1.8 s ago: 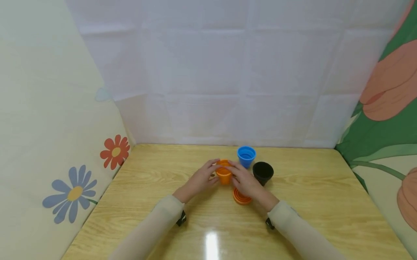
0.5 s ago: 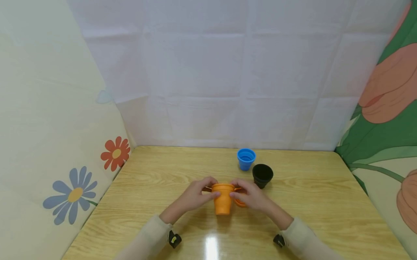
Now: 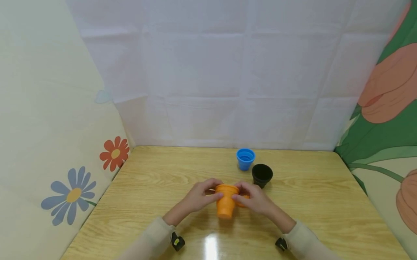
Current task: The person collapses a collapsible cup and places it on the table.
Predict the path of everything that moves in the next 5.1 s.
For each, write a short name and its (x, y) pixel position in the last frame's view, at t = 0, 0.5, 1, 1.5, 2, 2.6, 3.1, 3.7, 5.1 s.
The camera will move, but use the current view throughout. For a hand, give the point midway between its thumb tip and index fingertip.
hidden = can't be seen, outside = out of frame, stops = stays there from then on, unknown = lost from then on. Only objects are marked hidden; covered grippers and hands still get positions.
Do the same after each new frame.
orange collapsible cup: (226, 200) (229, 202) (232, 199) (230, 196) (231, 194) (230, 192) (229, 188) (231, 189) (229, 184)
left hand: (210, 189) (211, 191) (212, 191) (211, 189) (211, 188) (211, 186) (212, 186) (213, 187) (208, 177)
right hand: (219, 192) (221, 193) (222, 191) (222, 188) (224, 187) (223, 185) stops

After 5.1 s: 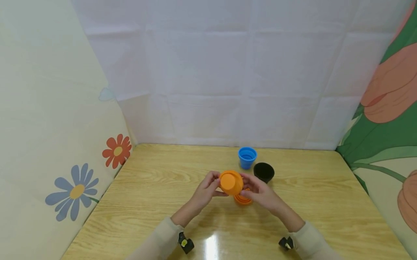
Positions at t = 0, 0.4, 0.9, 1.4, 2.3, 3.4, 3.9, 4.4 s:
orange collapsible cup: (231, 183) (232, 183) (232, 186) (233, 190) (235, 197) stops
left hand: (210, 176) (210, 177) (211, 176) (212, 180) (220, 186) (219, 185) (219, 186) (220, 191)

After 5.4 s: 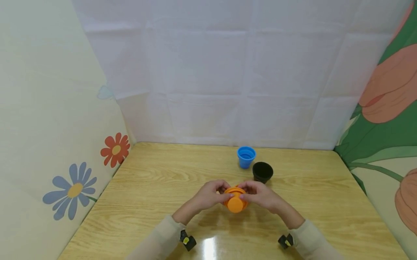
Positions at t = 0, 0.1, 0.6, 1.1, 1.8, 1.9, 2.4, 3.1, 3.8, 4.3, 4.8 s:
orange collapsible cup: (236, 199) (236, 199) (236, 198) (235, 195) (235, 193) (235, 193) (235, 195) (235, 197) (235, 192) stops
left hand: (219, 193) (219, 193) (218, 190) (216, 188) (216, 186) (217, 186) (219, 188) (221, 189) (219, 186) (219, 184) (217, 182)
right hand: (223, 191) (224, 192) (225, 190) (224, 185) (226, 185) (226, 185) (225, 185) (225, 186) (226, 182) stops

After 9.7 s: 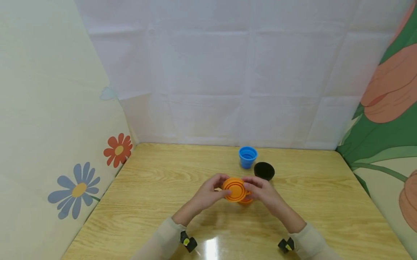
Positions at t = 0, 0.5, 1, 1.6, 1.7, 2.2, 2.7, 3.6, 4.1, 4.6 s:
orange collapsible cup: (235, 190) (236, 186) (239, 188) (241, 187) (241, 187) (234, 183) (227, 181) (213, 184) (207, 186) (205, 183)
left hand: (218, 184) (218, 186) (221, 191) (220, 191) (219, 190) (209, 176) (207, 176) (195, 180) (189, 182) (186, 179)
right hand: (228, 180) (231, 180) (231, 179) (232, 178) (232, 177) (228, 174) (220, 173) (207, 176) (201, 178) (201, 174)

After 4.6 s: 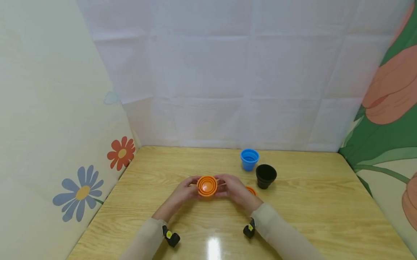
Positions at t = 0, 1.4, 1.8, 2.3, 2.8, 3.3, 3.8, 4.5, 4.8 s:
black collapsible cup: (266, 176) (266, 176) (266, 176) (266, 176) (266, 176) (264, 176) (265, 178) (252, 190) (248, 193)
left hand: (188, 182) (186, 161) (205, 156) (233, 167) (244, 174) (247, 177) (247, 176) (237, 180) (232, 183)
right hand: (203, 176) (215, 163) (231, 156) (251, 160) (261, 170) (259, 177) (259, 175) (246, 181) (241, 186)

